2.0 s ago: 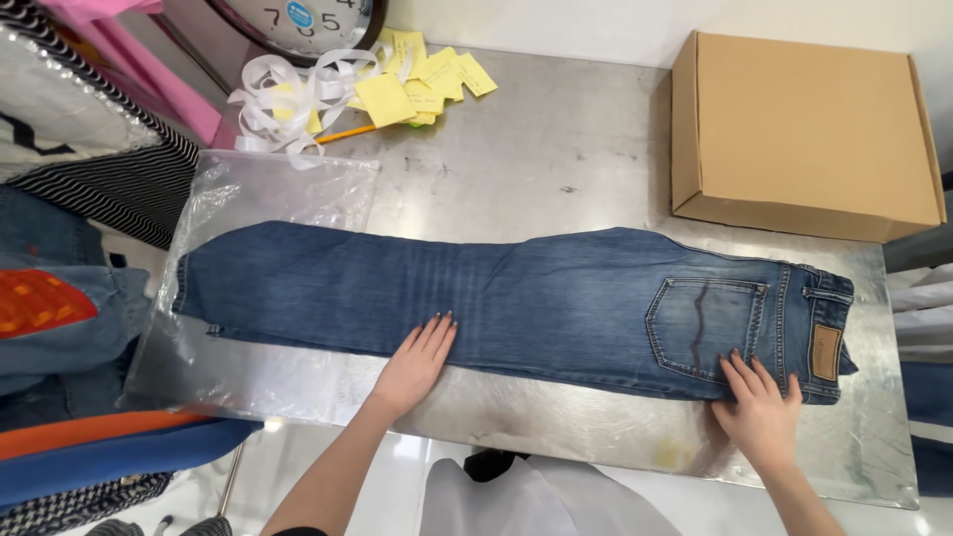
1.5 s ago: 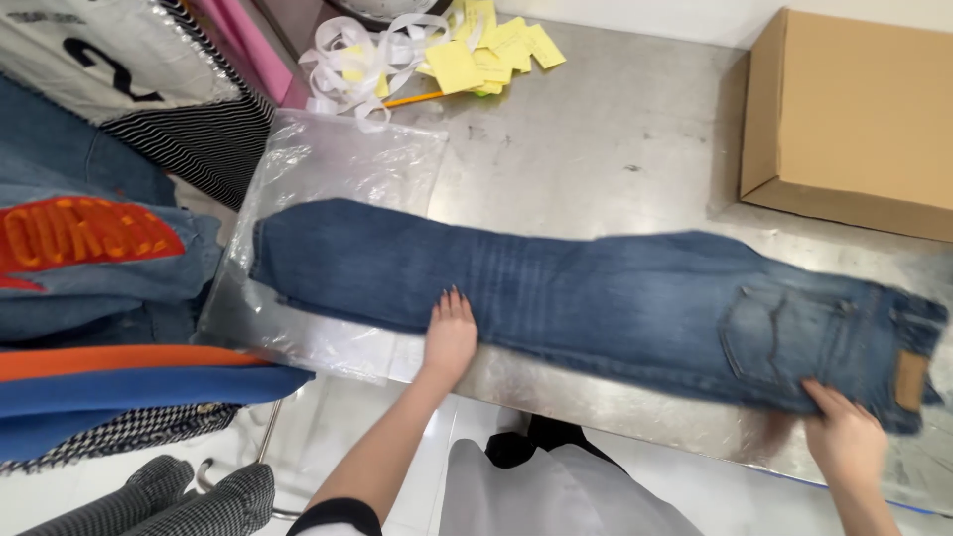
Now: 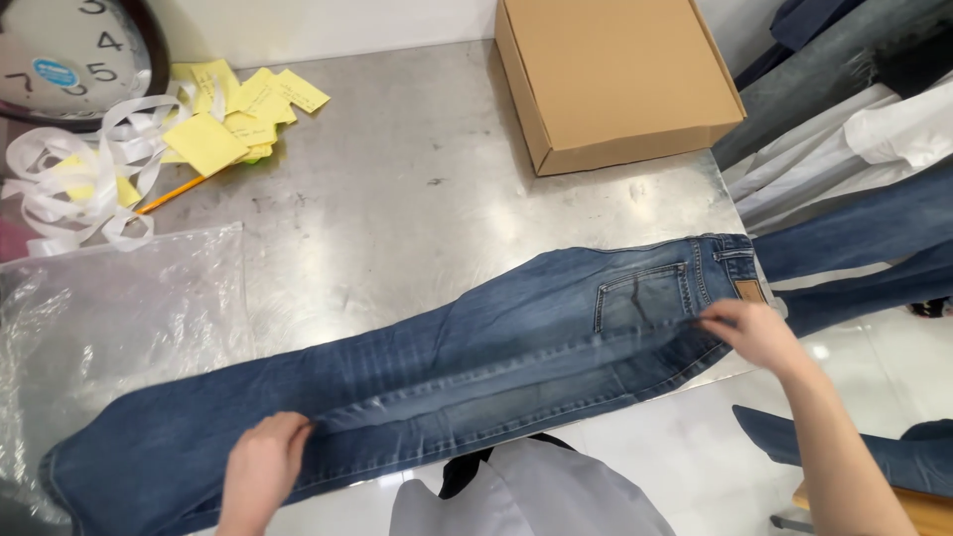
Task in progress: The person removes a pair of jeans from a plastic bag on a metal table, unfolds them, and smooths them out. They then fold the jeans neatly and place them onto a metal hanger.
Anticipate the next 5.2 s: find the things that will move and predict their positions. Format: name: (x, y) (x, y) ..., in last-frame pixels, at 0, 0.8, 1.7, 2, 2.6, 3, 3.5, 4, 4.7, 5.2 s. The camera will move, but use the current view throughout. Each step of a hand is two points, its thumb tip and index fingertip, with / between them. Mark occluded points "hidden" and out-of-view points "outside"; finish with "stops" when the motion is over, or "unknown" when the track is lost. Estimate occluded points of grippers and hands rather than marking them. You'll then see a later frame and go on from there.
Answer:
faded blue jeans with brown waist patch: (439, 372) (465, 327) (509, 286) (509, 292) (489, 248) (489, 248) (489, 248) (489, 248) (494, 247) (512, 244)
left hand: (306, 431)/(305, 428) (312, 292)/(266, 260) (215, 385)/(216, 383) (48, 269)/(48, 273) (369, 342)/(346, 305) (235, 404)/(205, 375) (403, 377)/(370, 351) (556, 332)/(534, 301) stops
right hand: (705, 325)/(701, 321) (690, 182)/(721, 150) (462, 184)/(463, 181) (454, 148)/(458, 142) (461, 264)/(463, 232) (481, 329)/(490, 292) (569, 337)/(576, 300) (638, 319)/(644, 285) (692, 255)/(705, 250) (728, 256)/(740, 253)

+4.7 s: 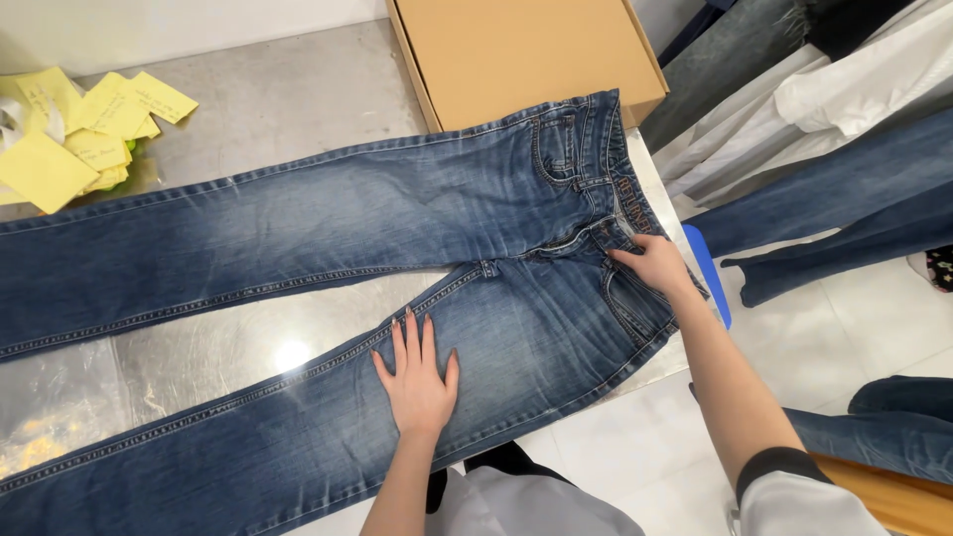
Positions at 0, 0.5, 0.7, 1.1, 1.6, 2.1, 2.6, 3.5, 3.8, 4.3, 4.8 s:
faded blue jeans with brown waist patch: (410, 253) (427, 249) (412, 248) (412, 248) (412, 248) (412, 248) (412, 248) (424, 222) (440, 241) (451, 239) (540, 318)
left hand: (452, 352)/(430, 318) (452, 351)/(429, 318) (452, 350)/(429, 317) (451, 351)/(429, 317) (391, 307)/(358, 271) (268, 259)/(239, 229) (224, 262)/(189, 229) (409, 245)/(400, 217) (516, 321)/(506, 274) (553, 282)/(550, 246) (666, 204)/(668, 203)
right hand: (608, 253)/(625, 244) (653, 246)/(665, 243) (593, 266)/(612, 239) (604, 264)/(628, 233) (599, 235)/(603, 212) (548, 209)/(565, 180) (487, 204)/(511, 182) (662, 248)/(696, 237) (671, 281)/(711, 286) (661, 293)/(672, 282) (692, 350)/(700, 355)

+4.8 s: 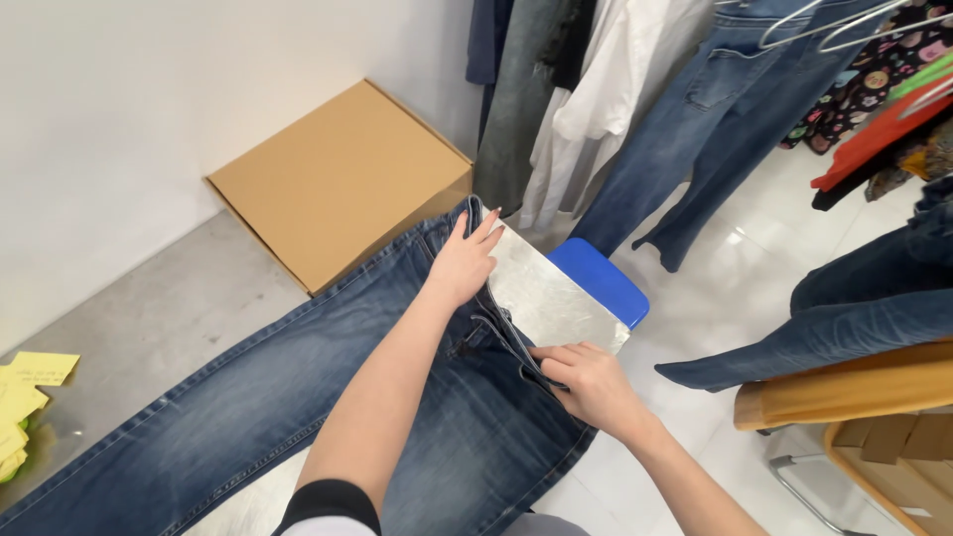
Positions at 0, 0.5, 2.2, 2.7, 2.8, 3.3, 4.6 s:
faded blue jeans with brown waist patch: (424, 409) (427, 449) outside outside outside outside outside
left hand: (484, 264)/(489, 261) (458, 301)/(444, 280) outside outside outside outside outside
right hand: (550, 376)/(551, 379) (639, 380)/(636, 371) outside outside outside outside outside

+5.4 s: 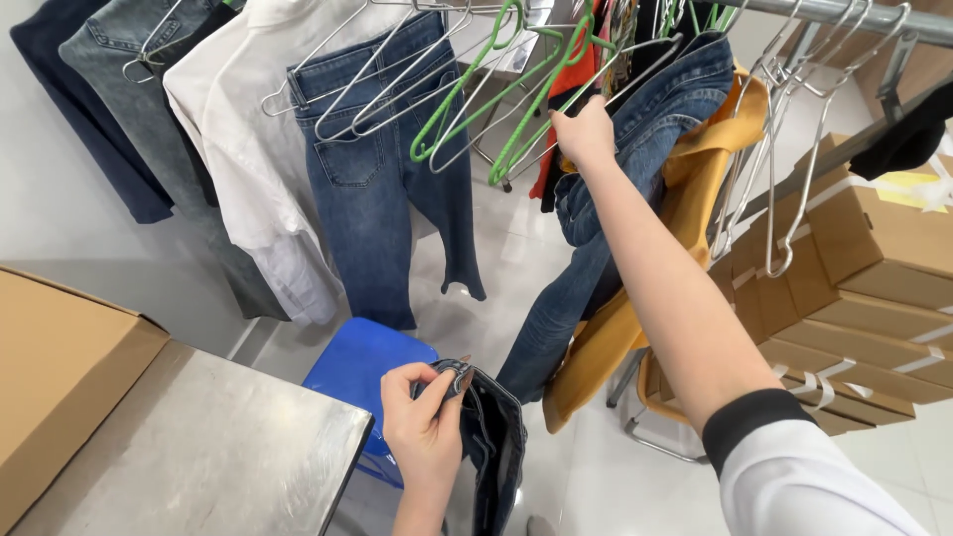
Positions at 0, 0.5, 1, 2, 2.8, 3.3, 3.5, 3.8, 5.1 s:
faded blue jeans with brown waist patch: (491, 447) (511, 425) (506, 428) (509, 436) (528, 423) (551, 429) (562, 427) (569, 425) (594, 407)
silver metal hanger: (618, 77) (613, 89) (659, 167) (701, 376) (701, 377) (709, 374) (710, 372) (708, 372) (711, 342)
left hand: (453, 381)/(458, 368) (465, 364)/(469, 353) (476, 347)/(474, 344) (470, 356)/(473, 351) (490, 361)/(496, 355) (530, 372)/(526, 371) (535, 370)/(545, 360) (546, 362)/(547, 356) (572, 340)/(570, 312)
right hand: (555, 111)/(581, 112) (589, 116)/(582, 96) (683, 198)/(662, 171) (786, 401)/(757, 389) (779, 394)/(742, 383) (736, 393)/(708, 388) (734, 390)/(709, 383) (728, 390)/(710, 387) (691, 358)/(692, 361)

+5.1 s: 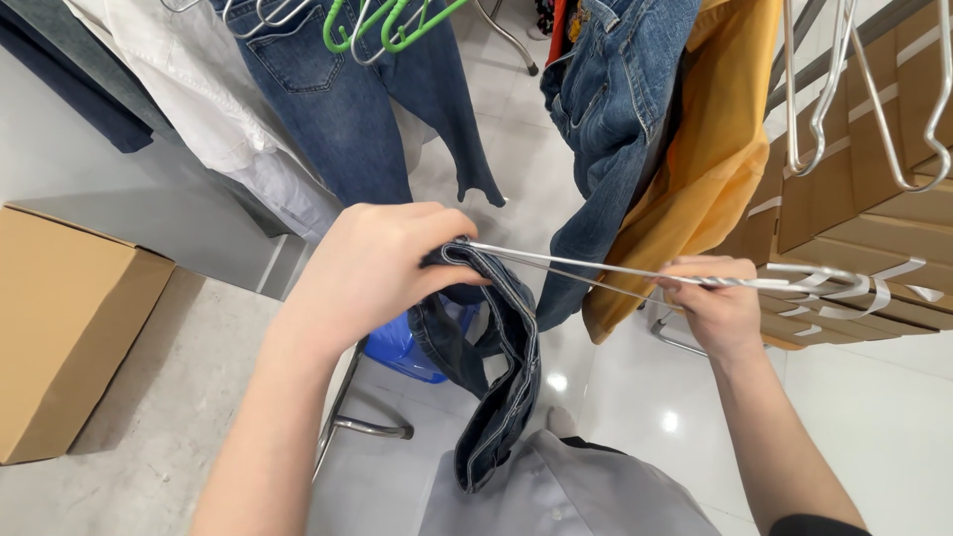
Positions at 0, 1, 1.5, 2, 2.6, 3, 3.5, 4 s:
faded blue jeans with brown waist patch: (491, 357) (470, 299) (442, 321) (420, 355) (435, 363) (448, 359) (463, 362) (471, 377)
silver metal hanger: (640, 280) (563, 190) (493, 208) (455, 238) (474, 283) (502, 292) (525, 304) (526, 323)
left hand: (475, 279)/(468, 247) (408, 243)/(367, 265) (324, 292)/(259, 334) (280, 346)/(234, 396) (282, 393)/(276, 410) (310, 412)/(301, 423) (336, 421)/(337, 423) (352, 438)/(322, 453)
right hand: (656, 285)/(658, 288) (568, 370)/(585, 307) (626, 320)/(630, 318) (616, 307)/(619, 298) (618, 285)/(625, 240) (666, 238)/(646, 225) (689, 214)/(676, 230) (677, 224)/(670, 236)

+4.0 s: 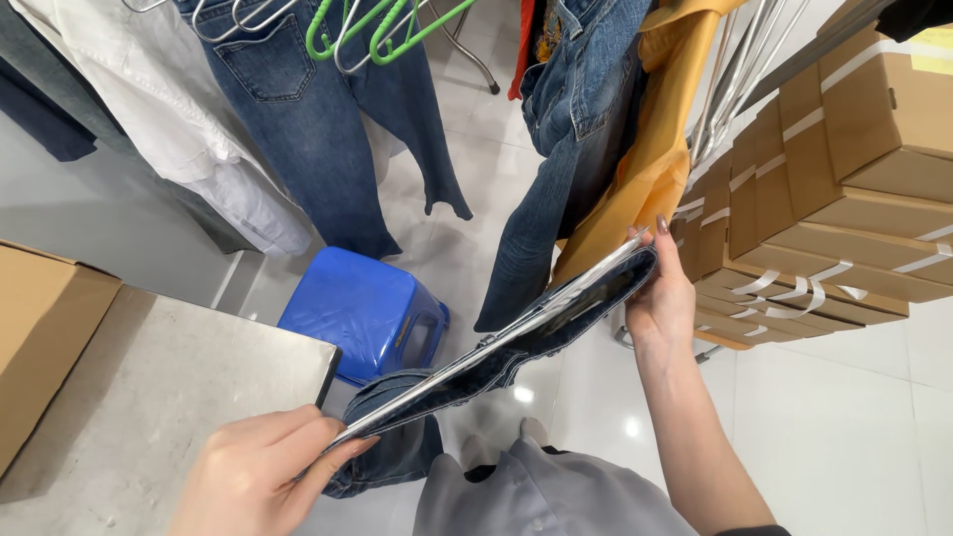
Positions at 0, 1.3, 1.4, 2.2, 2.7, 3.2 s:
faded blue jeans with brown waist patch: (476, 372) (474, 362) (474, 362) (485, 367) (474, 373) (489, 333)
silver metal hanger: (529, 317) (531, 300) (531, 300) (546, 306) (551, 324) (536, 284)
left hand: (361, 440)/(329, 458) (380, 396)/(348, 427) (380, 396)/(357, 423) (381, 394)/(368, 414) (381, 330)/(364, 343) (403, 238)/(375, 186)
right hand: (660, 221)/(653, 234) (640, 255)/(630, 258) (639, 255)/(628, 261) (664, 269)/(653, 268) (577, 324)/(603, 350) (568, 300)/(590, 331)

